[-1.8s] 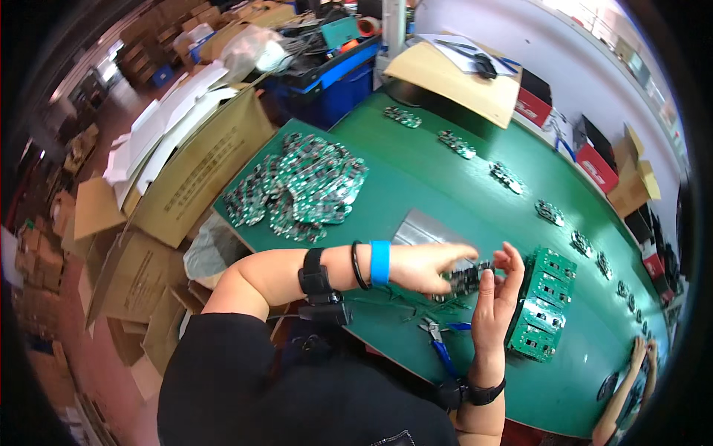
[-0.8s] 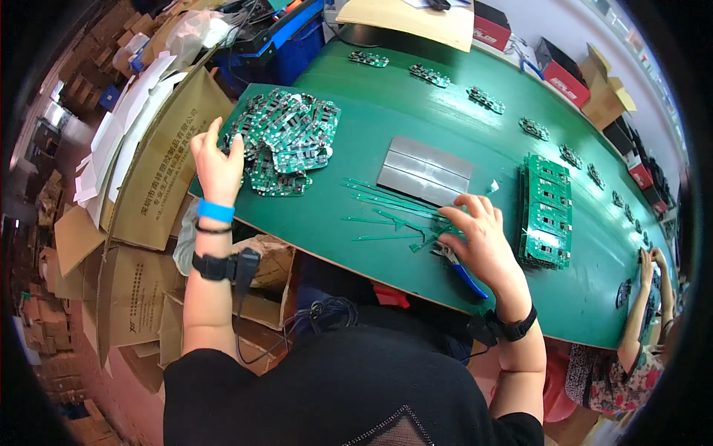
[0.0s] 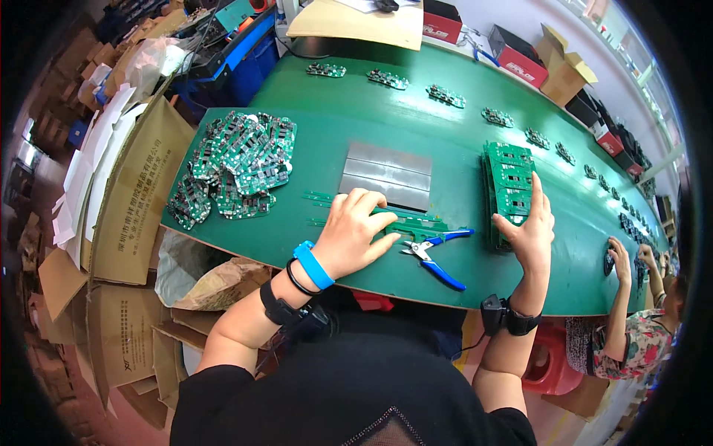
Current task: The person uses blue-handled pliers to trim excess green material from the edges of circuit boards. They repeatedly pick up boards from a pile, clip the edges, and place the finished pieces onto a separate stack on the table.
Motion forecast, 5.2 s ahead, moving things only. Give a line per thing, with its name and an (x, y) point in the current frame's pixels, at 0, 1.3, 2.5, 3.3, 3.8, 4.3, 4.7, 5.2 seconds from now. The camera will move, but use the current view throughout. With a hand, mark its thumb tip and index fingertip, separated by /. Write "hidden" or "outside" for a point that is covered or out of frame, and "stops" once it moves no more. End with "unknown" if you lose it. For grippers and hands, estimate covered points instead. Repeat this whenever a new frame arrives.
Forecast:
blue-handled pliers: (435, 253) (450, 241) (406, 197) (414, 192) (404, 212) (401, 215) (390, 215) (392, 213)
green four-board circuit panel: (513, 187) (345, 207) (356, 221) (348, 221) (331, 221) (346, 210) stops
left hand: (392, 238)/(391, 218) (309, 178)/(355, 179) (329, 203)/(352, 185) (313, 201)/(340, 188) (288, 190)/(339, 179) (301, 185)/(355, 188) (316, 186)/(352, 176) (310, 182)/(352, 178)
right hand: (497, 219)/(536, 172) (437, 271)/(447, 222) (419, 222)/(417, 176) (422, 214)/(430, 175) (409, 232)/(412, 194) (409, 237)/(412, 194) (403, 236)/(403, 193) (408, 234)/(402, 192)

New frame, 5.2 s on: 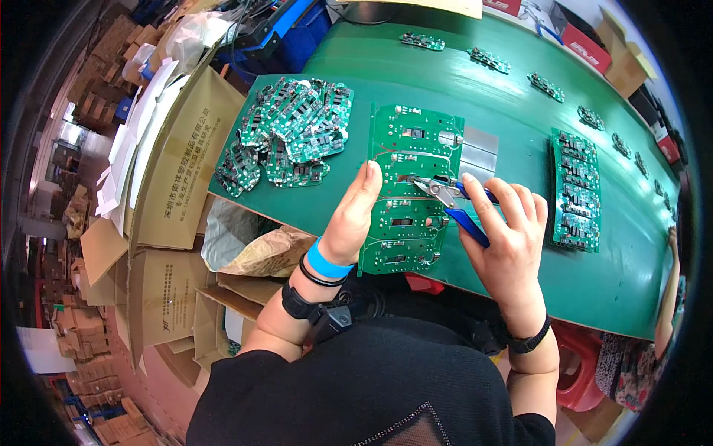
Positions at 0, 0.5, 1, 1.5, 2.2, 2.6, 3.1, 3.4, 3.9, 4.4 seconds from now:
blue-handled pliers: (457, 201) (458, 202) (492, 199) (471, 201) (445, 219) (446, 220) (447, 219) (484, 204) (474, 204) (448, 243)
green four-board circuit panel: (411, 190) (413, 190) (394, 194) (394, 194) (405, 176) (408, 176) (405, 175) (394, 180) (398, 192) (402, 159)
left hand: (366, 158)/(415, 155) (366, 157)/(414, 154) (350, 156)/(409, 158) (346, 156)/(408, 150) (355, 136)/(409, 134) (360, 136)/(411, 132) (356, 135)/(412, 134) (345, 139)/(407, 140) (351, 151)/(411, 148) (360, 119)/(416, 126)
right hand: (471, 225)/(470, 178) (468, 225)/(471, 179) (497, 220)/(509, 180) (476, 222)/(487, 183) (458, 242)/(461, 194) (461, 242)/(462, 193) (460, 242)/(460, 196) (486, 227)/(500, 185) (479, 225)/(491, 186) (462, 268)/(462, 217)

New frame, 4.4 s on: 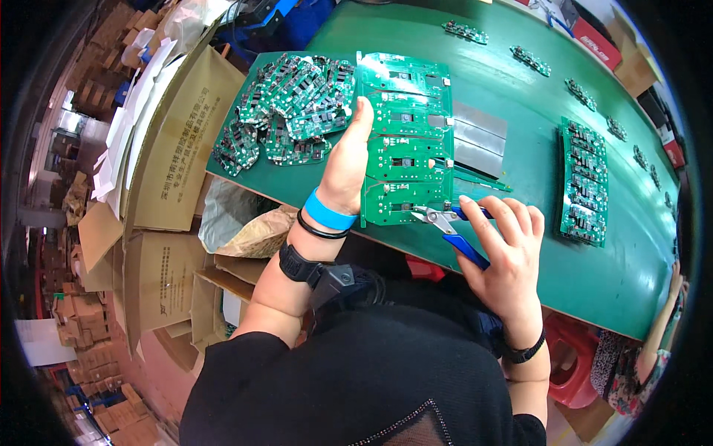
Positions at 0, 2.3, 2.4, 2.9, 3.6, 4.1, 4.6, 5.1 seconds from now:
blue-handled pliers: (451, 226) (493, 189) (488, 188) (495, 236) (508, 231) stops
green four-board circuit panel: (405, 138) (401, 175) (402, 179) (402, 179) (431, 194) (469, 83) (474, 108) (473, 99)
green circuit board edge strip: hidden hidden hidden hidden (495, 191) (419, 197) (424, 201) (424, 201)
grey slotted metal block: (477, 139) (477, 139) (477, 139) (477, 139) (477, 139) (477, 139) (477, 139) (458, 142)
left hand: (363, 96)/(421, 105) (356, 128)/(421, 130) (359, 134)/(423, 135) (359, 134)/(422, 135) (388, 134)/(438, 141) (473, 78)/(489, 59) (476, 104)/(493, 89) (494, 86)/(492, 68)
right hand: (464, 253)/(467, 201) (497, 214)/(510, 176) (492, 213)/(505, 175) (498, 257)/(514, 216) (490, 198)/(490, 194) (463, 195)/(466, 193) (477, 183)/(476, 177) (487, 181)/(481, 162)

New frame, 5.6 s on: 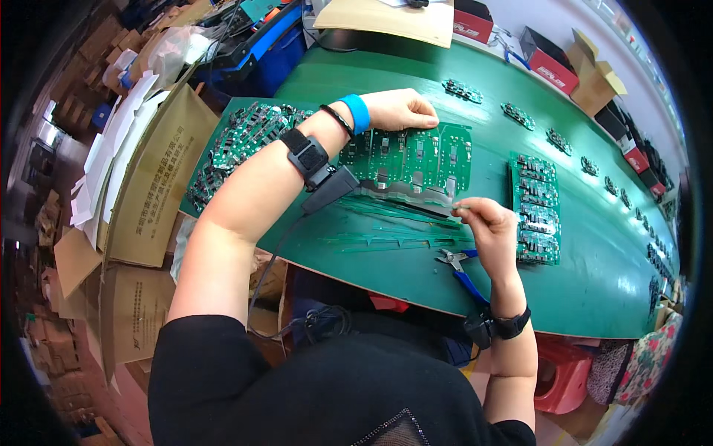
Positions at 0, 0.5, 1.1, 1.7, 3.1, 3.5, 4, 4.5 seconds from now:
green four-board circuit panel: (410, 159) (412, 172) (411, 148) (404, 141) hidden hidden hidden hidden
small green circuit board: hidden hidden hidden hidden (352, 77) (378, 70) stops
small green circuit board: hidden hidden hidden hidden (436, 187) (442, 182) (319, 51) (316, 73)
left hand: (438, 125)/(432, 129) (442, 134)/(441, 146) (404, 152)/(407, 141) (404, 124)/(407, 112) (332, 47)/(334, 60) (435, 114)/(444, 110) (316, 45)/(312, 44) (302, 67)/(293, 71)
right hand: (458, 211)/(457, 208) (448, 195)/(436, 177) (444, 151)/(446, 141) (438, 138)/(445, 133) (442, 178)/(449, 168) (455, 169)/(461, 165) (453, 187)/(452, 171) (446, 188)/(446, 187)

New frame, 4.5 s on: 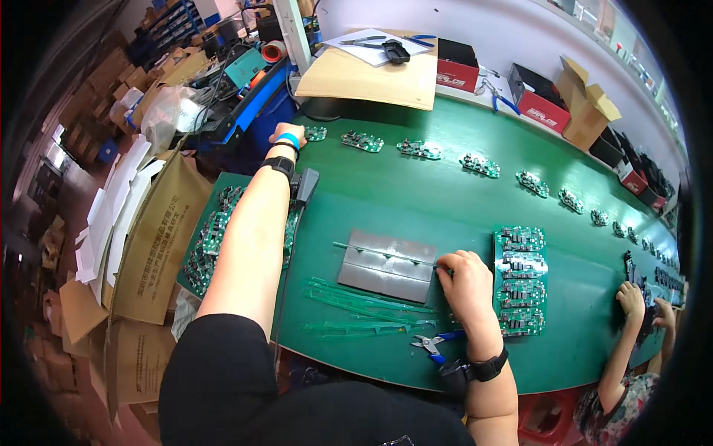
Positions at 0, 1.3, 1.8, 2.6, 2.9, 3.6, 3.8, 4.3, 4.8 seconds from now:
blue-handled pliers: (436, 346) (436, 346) (436, 346) (436, 346) (443, 339) (401, 296) stops
green four-board circuit panel: (520, 280) (513, 270) (514, 265) (343, 276) (340, 284) (358, 308) stops
pair of small circuit boards: hidden (213, 216) (220, 237) hidden hidden hidden hidden hidden hidden
left hand: (298, 128)/(289, 131) (214, 216)/(206, 206) (225, 231)/(216, 214) (304, 247)/(346, 241) (313, 256)/(358, 254) (334, 288)/(357, 268) (338, 288)/(361, 267) (338, 291)/(360, 271) (339, 291)/(363, 274)
right hand: (442, 267)/(442, 265) (518, 264)/(540, 236) (498, 288)/(539, 238) (443, 356)/(466, 309) (451, 352)/(465, 318) (418, 307)/(423, 268) (421, 308)/(425, 270) stops

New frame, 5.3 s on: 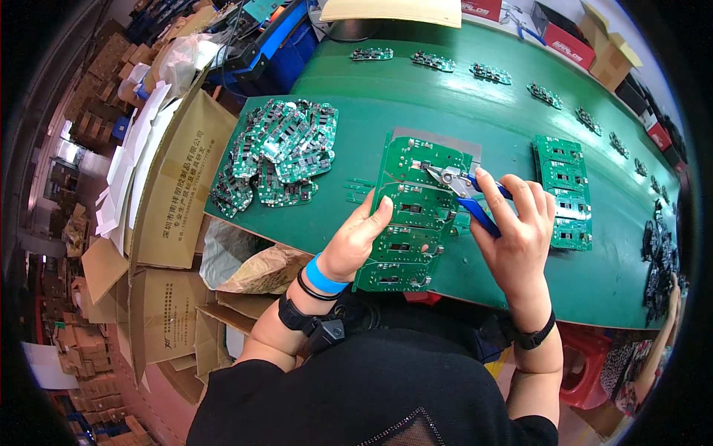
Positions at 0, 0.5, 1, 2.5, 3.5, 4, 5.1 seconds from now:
blue-handled pliers: (468, 191) (466, 205) (486, 199) (449, 210) (457, 229) (442, 231) (472, 207)
green four-board circuit panel: (412, 214) (384, 219) (390, 203) (405, 201) (399, 188) (403, 186) (386, 207)
left hand: (387, 195)/(410, 176) (342, 179)/(397, 171) (337, 170)/(400, 168) (361, 171)/(408, 165) (348, 152)/(407, 151) (350, 149)/(401, 142) (339, 166)/(400, 157)
right hand: (478, 220)/(481, 174) (475, 228)/(480, 191) (488, 227)/(503, 184) (464, 237)/(464, 191) (473, 255)/(473, 206) (464, 254)/(459, 206) (482, 230)/(488, 191)

